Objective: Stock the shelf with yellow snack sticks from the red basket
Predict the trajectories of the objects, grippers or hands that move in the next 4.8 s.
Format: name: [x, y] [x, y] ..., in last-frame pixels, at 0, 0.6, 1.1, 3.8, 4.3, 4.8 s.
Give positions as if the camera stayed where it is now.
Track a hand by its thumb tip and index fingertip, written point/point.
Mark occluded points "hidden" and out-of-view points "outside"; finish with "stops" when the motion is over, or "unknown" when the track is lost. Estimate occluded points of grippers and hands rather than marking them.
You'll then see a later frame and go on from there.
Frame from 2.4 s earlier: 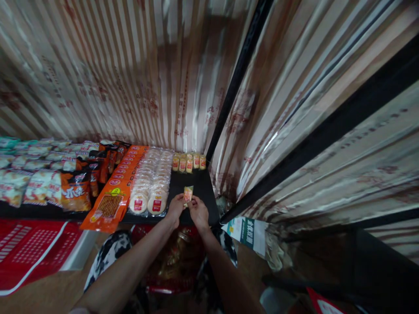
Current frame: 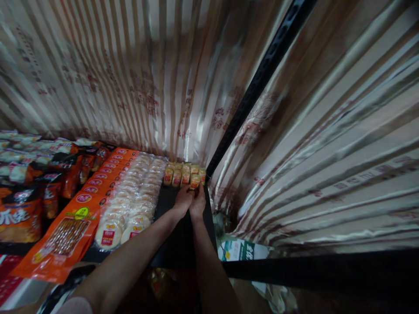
right hand: [194, 193]/[200, 182] [193, 192]/[197, 181] [192, 193]/[194, 181] outside [138, 313]/[134, 311] unknown

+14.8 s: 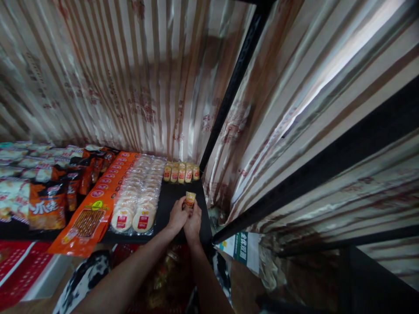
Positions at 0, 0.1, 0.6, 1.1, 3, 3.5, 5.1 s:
yellow snack stick packet: [189, 202] [191, 199] [197, 186] [198, 178] [194, 176] stops
left hand: [188, 206]/[188, 198] [189, 204]/[190, 196] [195, 193]/[195, 185] [197, 187]/[198, 180] [198, 198]/[202, 190] [195, 221]/[198, 213] [163, 265]/[168, 262]
right hand: [188, 210]/[194, 199] [190, 207]/[195, 198] [194, 194]/[200, 189] [196, 187]/[200, 181] unknown

